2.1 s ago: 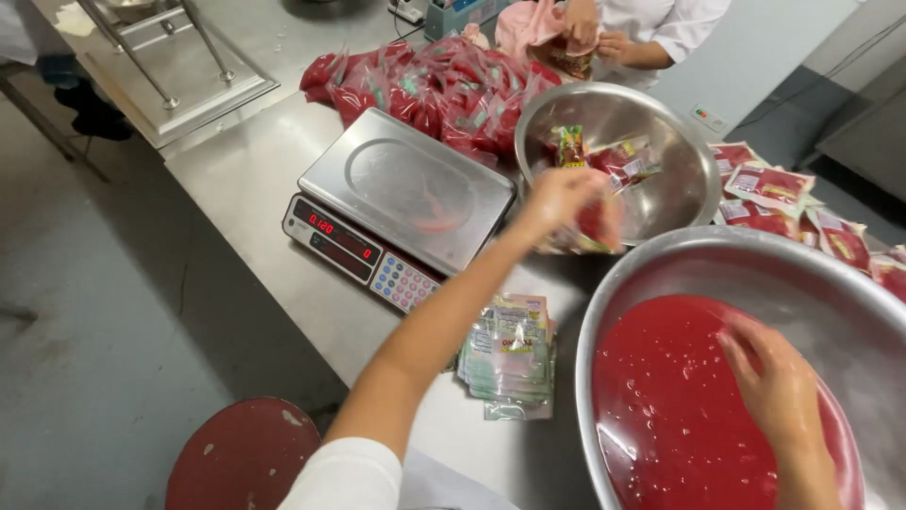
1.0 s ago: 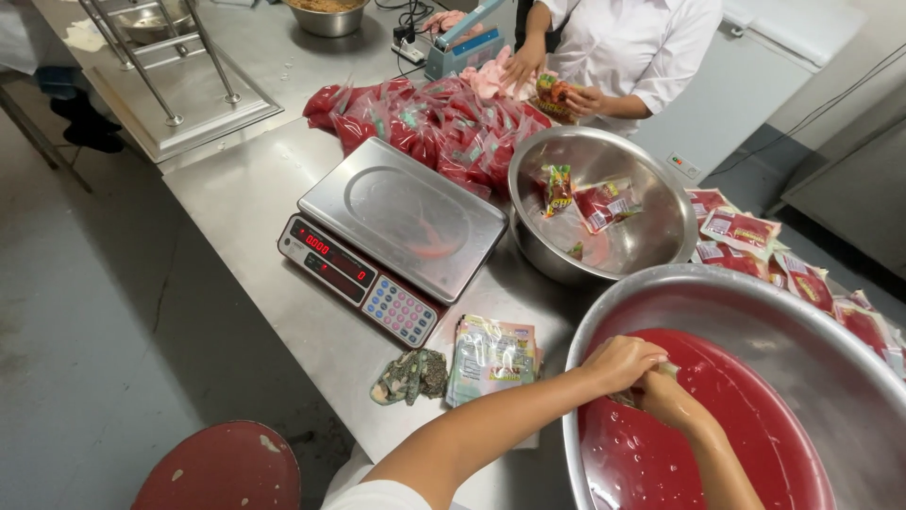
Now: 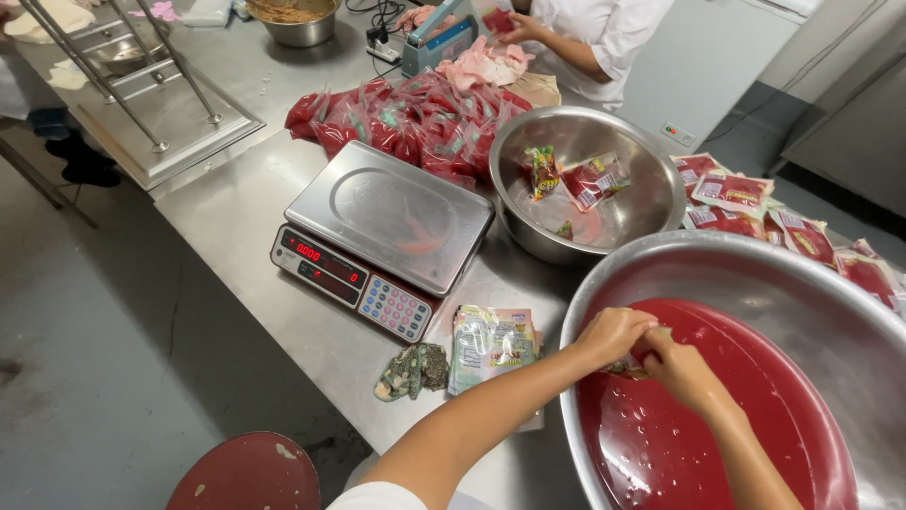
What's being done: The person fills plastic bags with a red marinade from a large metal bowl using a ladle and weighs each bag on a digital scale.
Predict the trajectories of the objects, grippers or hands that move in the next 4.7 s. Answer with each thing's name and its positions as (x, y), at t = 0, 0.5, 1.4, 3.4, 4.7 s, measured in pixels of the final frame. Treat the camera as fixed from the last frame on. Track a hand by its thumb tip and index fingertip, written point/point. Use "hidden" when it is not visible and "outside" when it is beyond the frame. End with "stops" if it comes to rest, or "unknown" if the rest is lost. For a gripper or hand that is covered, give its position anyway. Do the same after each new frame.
printed pouch of red marinated meat: (630, 360) (634, 348) (373, 215) stops
left hand: (653, 321)/(660, 321) (648, 313)/(651, 311) (397, 194)/(396, 182) (390, 212)/(373, 192) (349, 257)/(332, 234)
right hand: (641, 364)/(641, 353) (786, 369)/(782, 363) (623, 437)/(623, 410) (654, 414)/(640, 392) (673, 455)/(696, 436)

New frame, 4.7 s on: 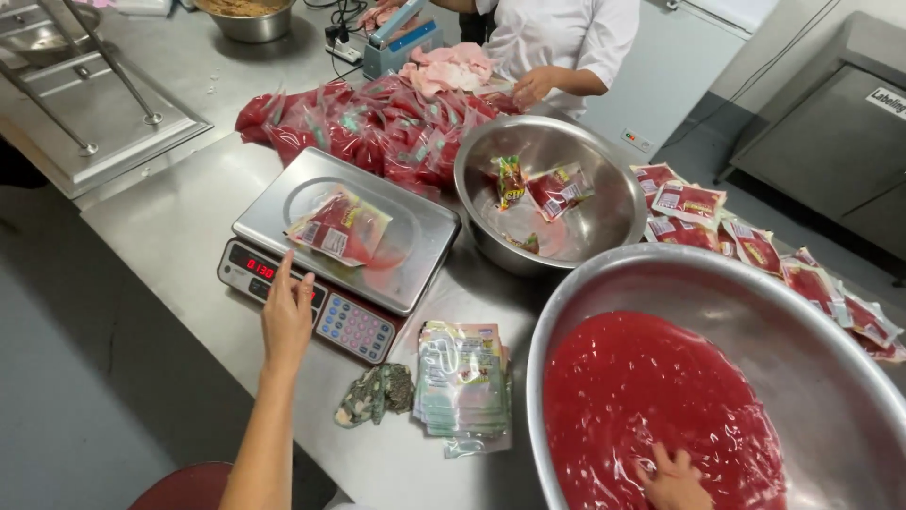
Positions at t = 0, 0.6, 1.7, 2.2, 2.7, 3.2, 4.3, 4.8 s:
printed pouch of red marinated meat: (340, 227) (340, 227) (340, 227) (330, 227) (329, 228) (341, 225) (573, 335) (518, 273)
small round metal scoop cup: hidden hidden (601, 509) (607, 402) stops
piece of red marinated meat: hidden hidden hidden hidden hidden (621, 349) (620, 327) hidden
left hand: (307, 277)/(289, 252) (251, 298)/(235, 273) (375, 222)/(365, 205) (363, 218)/(358, 212) (358, 217)/(353, 203) (348, 195)/(344, 196) (606, 298)/(606, 300) (519, 229)/(492, 248)
right hand: (635, 464)/(656, 444) (567, 481)/(583, 450) (632, 498)/(626, 461) (603, 403)/(606, 392) (599, 346)/(599, 340) (623, 350)/(620, 339) (622, 331)/(626, 315) (623, 322)/(611, 311)

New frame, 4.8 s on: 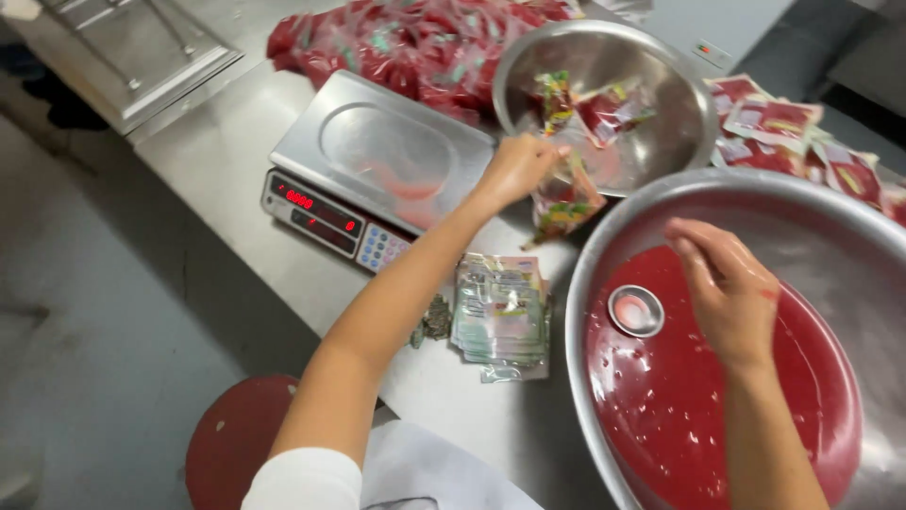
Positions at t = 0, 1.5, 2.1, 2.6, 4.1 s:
printed pouch of red marinated meat: (563, 198) (386, 155) (581, 246) (575, 273) (617, 283)
small round metal scoop cup: (636, 310) (648, 304) (636, 329) stops
camouflage cloth rag: (432, 320) (432, 320) (432, 320) (434, 316) (435, 176)
left hand: (566, 148)/(536, 170) (417, 146)/(418, 142) (598, 195)/(596, 209) (429, 316)/(439, 303) (462, 218)/(457, 181)
right hand: (681, 245)/(669, 233) (661, 302)/(676, 285) (609, 245)/(601, 228) (605, 272)/(615, 279) (648, 286)/(656, 280)

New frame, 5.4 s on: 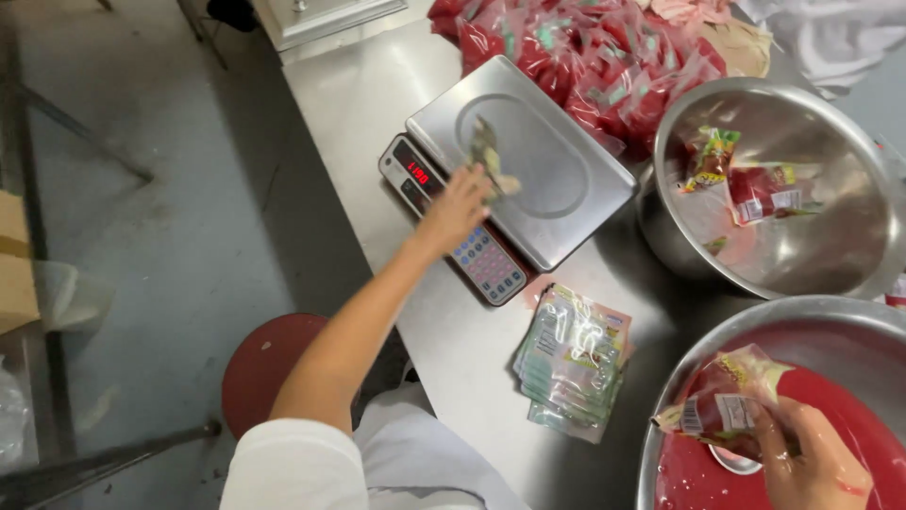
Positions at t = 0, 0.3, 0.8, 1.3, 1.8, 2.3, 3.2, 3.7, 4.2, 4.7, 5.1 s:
printed pouch of red marinated meat: (719, 398) (729, 405) (702, 410) (657, 341) (646, 342) (630, 352) (624, 356) (592, 261) (510, 189) stops
small round metal scoop cup: (736, 453) (736, 453) (736, 453) (736, 453) (736, 453) (736, 453) (736, 453) (736, 453) (736, 445) (737, 440) (720, 434)
camouflage cloth rag: (488, 163) (552, 261) (531, 343) stops
left hand: (486, 206)/(492, 179) (528, 311)/(553, 305) (737, 381)/(715, 385) (687, 315)/(675, 330) (666, 316)/(659, 325) (605, 329)/(606, 344) (490, 328)/(494, 290) (456, 315)/(453, 279) (415, 285)/(413, 258) (544, 216)/(568, 170) (556, 188)/(560, 182)
right hand: (759, 408)/(773, 403) (775, 412)/(783, 408) (749, 399)/(746, 392) (670, 343)/(673, 348) (651, 332)/(662, 326) (669, 338)/(658, 333) (664, 356)/(654, 349) (631, 233)/(621, 236) (611, 232)/(616, 219) (729, 458)/(759, 444) (731, 438)/(757, 433)

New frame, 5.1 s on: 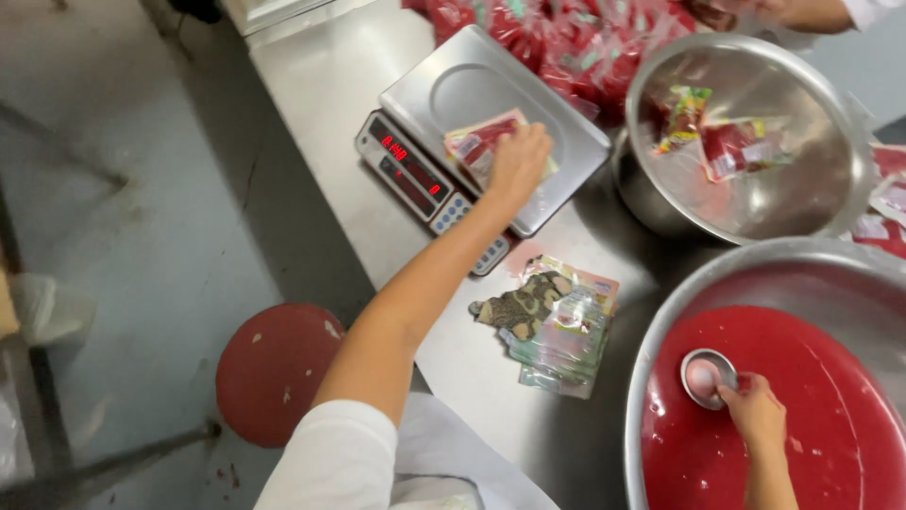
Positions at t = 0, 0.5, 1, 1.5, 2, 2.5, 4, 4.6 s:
printed pouch of red marinated meat: (491, 149) (687, 190) (823, 358) (752, 359) (736, 368) (734, 367) (521, 128) (526, 125)
small round metal scoop cup: (708, 378) (691, 372) (684, 375) (742, 389) (811, 377) (820, 378) (714, 429) (714, 429)
left hand: (536, 150)/(540, 144) (682, 149)/(689, 166) (851, 314)/(853, 320) (784, 323)/(766, 334) (772, 333)/(739, 354) (767, 332)/(733, 350) (519, 94)/(520, 99) (521, 84)/(516, 75)
right hand: (718, 381)/(742, 375) (711, 391)/(718, 390) (702, 391)/(709, 384) (773, 412)/(772, 406) (861, 407)/(860, 402) (868, 424)/(886, 414) (531, 130)/(548, 107) (530, 141)/(562, 103)

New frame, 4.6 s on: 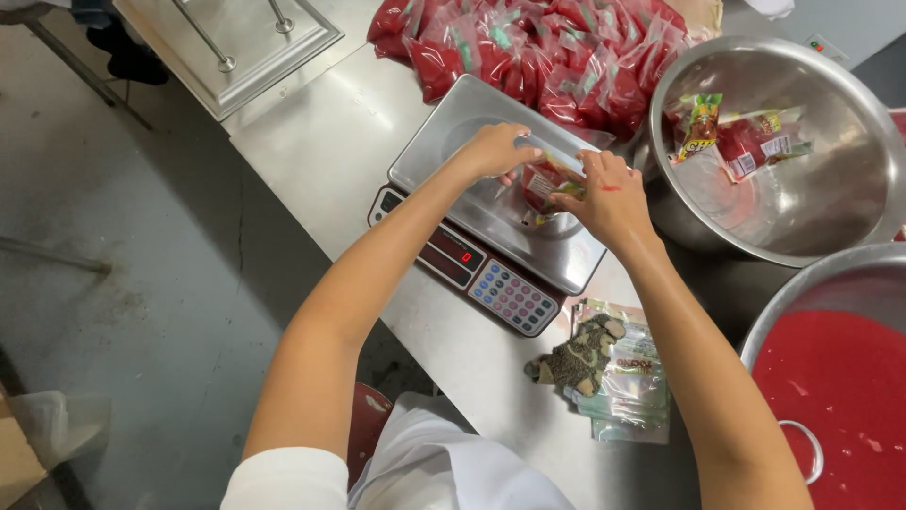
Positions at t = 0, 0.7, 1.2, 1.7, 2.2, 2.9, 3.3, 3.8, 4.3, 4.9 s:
printed pouch of red marinated meat: (549, 188) (706, 135) (793, 211) (818, 212) stops
yellow-green printed filled pouch: hidden hidden hidden hidden outside outside outside (703, 141) (688, 131) (693, 186)
yellow-green printed filled pouch: outside outside outside outside outside outside outside (773, 187) (692, 189) (711, 221)
left hand: (538, 150)/(526, 134) (431, 123)/(428, 96) (376, 158)/(371, 138) (796, 318)/(818, 285) outside outside unknown
right hand: (555, 203)/(581, 159) (737, 127)/(756, 137) (837, 205)/(841, 188) outside outside outside outside (772, 208)/(753, 199) (680, 219)/(666, 209) (902, 502)/(895, 468)

